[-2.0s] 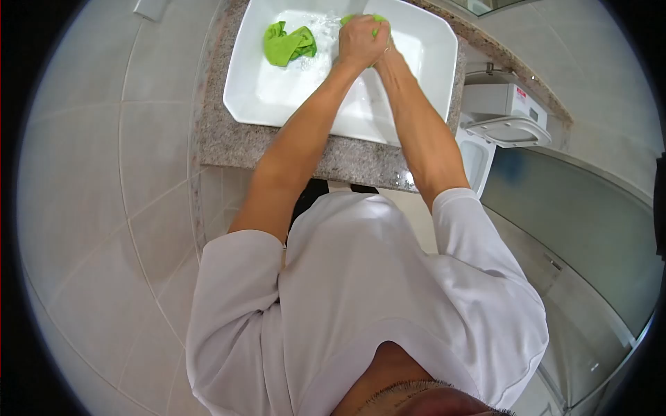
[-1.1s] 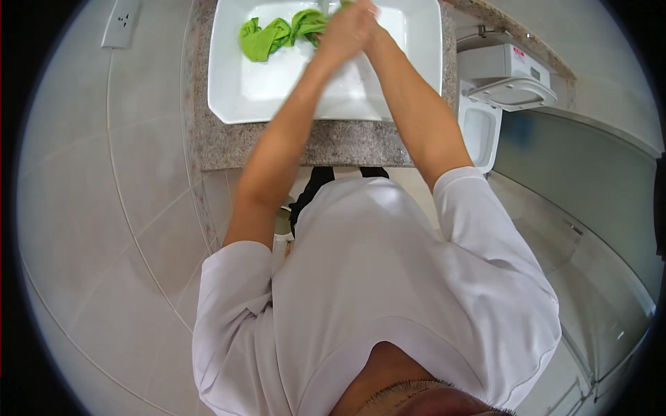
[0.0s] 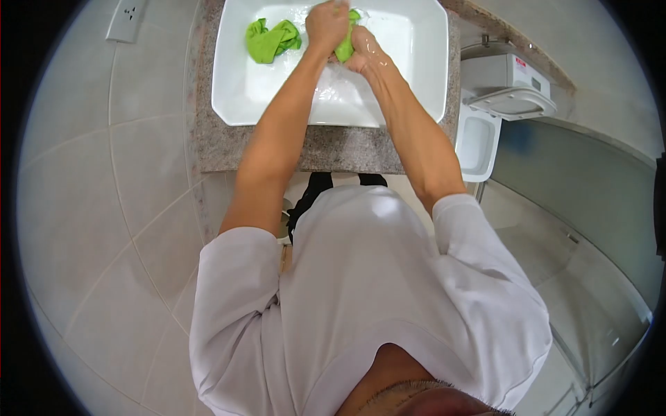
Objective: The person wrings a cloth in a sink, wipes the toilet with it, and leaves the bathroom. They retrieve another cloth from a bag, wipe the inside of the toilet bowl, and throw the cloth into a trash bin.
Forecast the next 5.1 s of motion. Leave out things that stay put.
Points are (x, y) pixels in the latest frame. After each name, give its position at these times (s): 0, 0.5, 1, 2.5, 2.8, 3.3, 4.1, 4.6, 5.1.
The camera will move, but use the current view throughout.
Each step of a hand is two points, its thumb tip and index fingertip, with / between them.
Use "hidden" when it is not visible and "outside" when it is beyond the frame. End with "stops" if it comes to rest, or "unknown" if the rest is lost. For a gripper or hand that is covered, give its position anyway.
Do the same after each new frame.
green cloth: (347, 37) (323, 24) (347, 31) hidden (333, 4) (342, 15) (357, 36) (373, 53) (436, 137)
left hand: (354, 9)/(351, 19) outside (352, 8)/(354, 7) outside outside (316, 1)/(315, 10) outside (415, 47)/(408, 36) (454, 115)/(448, 118)
right hand: (343, 13)/(333, 19) (324, 11)/(320, 18) outside/(344, 5) (333, 33)/(329, 25) (323, 33)/(324, 37) (346, 26)/(342, 21) (368, 50)/(384, 38) (369, 88)/(384, 61) (424, 174)/(436, 139)

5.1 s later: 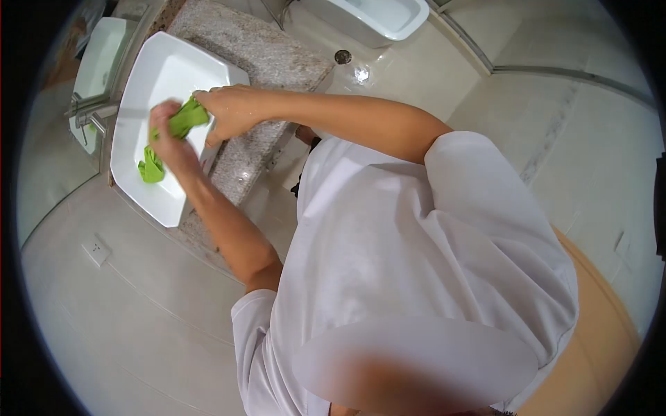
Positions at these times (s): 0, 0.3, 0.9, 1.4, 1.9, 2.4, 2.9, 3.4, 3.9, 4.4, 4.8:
green cloth: (184, 119) (305, 76) (413, 30) (450, 9) (434, 9) outside outside outside (400, 34) outside outside
left hand: (160, 108)/(172, 103) (308, 72)/(289, 65) (415, 25)/(409, 16) (468, 12)/(471, 8) outside outside outside outside outside outside outside
right hand: (216, 138)/(207, 103) (323, 64)/(308, 54) (412, 6)/(390, 15) (468, 14)/(454, 14) (439, 8)/(432, 8) outside outside outside (404, 36)/(407, 38) outside outside

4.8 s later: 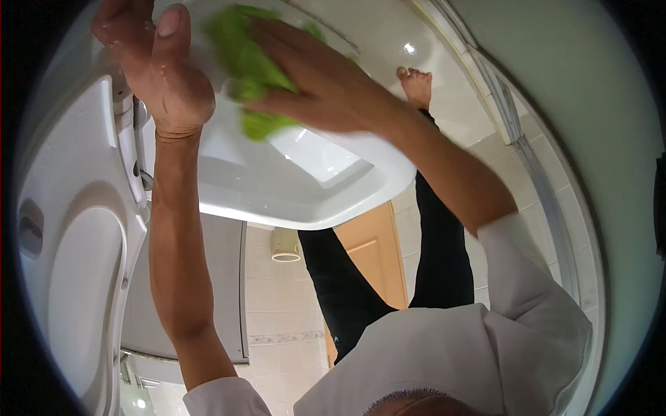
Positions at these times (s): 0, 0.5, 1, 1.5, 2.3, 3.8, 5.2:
green cloth: (250, 68) (347, 43) (350, 51) (433, 213) (232, 186) (116, 173) (421, 216)
right hand: (251, 105)/(246, 35) (342, 43)/(334, 50) (346, 47)/(335, 61) (457, 211)/(434, 199) (296, 122)/(307, 63) (305, 121)/(339, 61) (452, 190)/(458, 154)

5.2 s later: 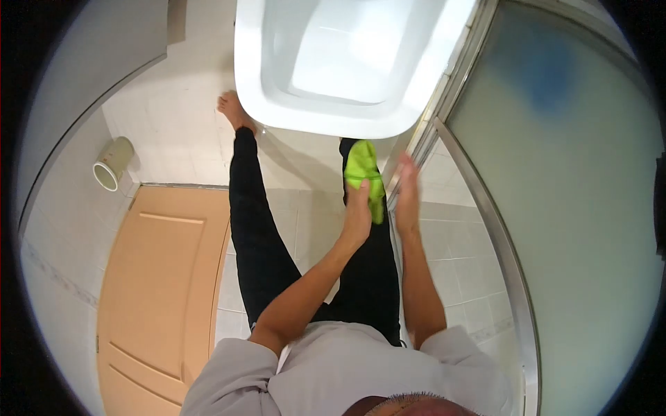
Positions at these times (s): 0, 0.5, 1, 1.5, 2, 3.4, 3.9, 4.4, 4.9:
green cloth: (364, 177) (436, 69) (413, 54) (395, 45) (373, 145) (289, 91) (290, 48) (322, 132) (233, 200)
left hand: (361, 180)/(364, 171) outside outside outside outside (267, 84)/(280, 69) (284, 49)/(300, 45) (296, 109)/(313, 92) (218, 191)/(225, 191)
right hand: (413, 166)/(421, 153) (439, 79)/(427, 60) (467, 14)/(465, 3) (402, 46)/(381, 42) (398, 145)/(391, 127) (336, 208)/(342, 186) (325, 197)/(331, 179) (329, 197)/(335, 177) (330, 193)/(330, 179)

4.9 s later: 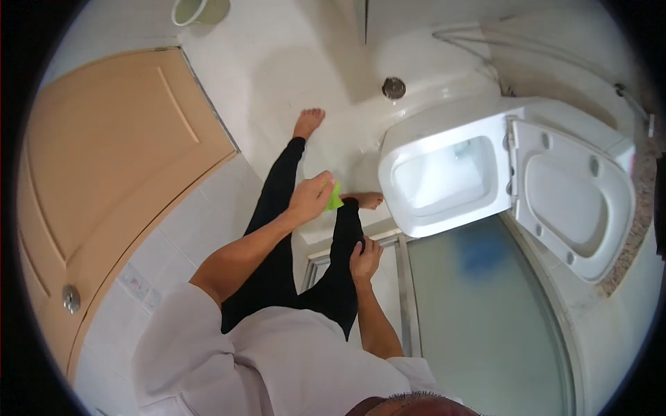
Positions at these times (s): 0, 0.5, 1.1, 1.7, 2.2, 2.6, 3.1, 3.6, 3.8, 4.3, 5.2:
green cloth: (333, 197) (232, 140) hidden hidden hidden hidden hidden hidden hidden hidden hidden
left hand: (332, 182)/(330, 184) (218, 143)/(218, 134) unknown
right hand: (360, 240)/(365, 233) (342, 212)/(350, 202) unknown

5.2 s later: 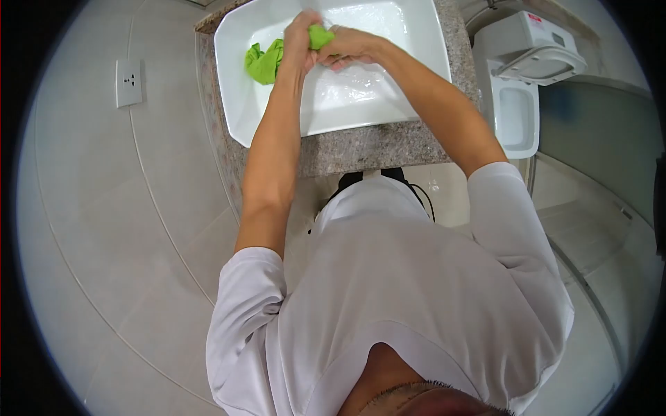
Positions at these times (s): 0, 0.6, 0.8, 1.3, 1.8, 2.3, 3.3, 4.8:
green cloth: (318, 36) (321, 51) (328, 38) (323, 40) (331, 58) (328, 58) (353, 43) (528, 78)
white toilet seat: (539, 67) (539, 67) (539, 67) (539, 67) (539, 67) (539, 67) (556, 68) (555, 112)
left hand: (308, 13)/(321, 17) outside outside (315, 22)/(316, 20) (304, 27)/(312, 39) (305, 40)/(308, 45) (351, 30)/(336, 19) (521, 80)/(522, 81)
right hand: (318, 53)/(321, 53) (321, 53)/(330, 48) (326, 47)/(334, 40) (326, 51)/(347, 23) (334, 68)/(331, 60) (334, 64)/(337, 58) (555, 46)/(549, 53) (556, 118)/(557, 123)

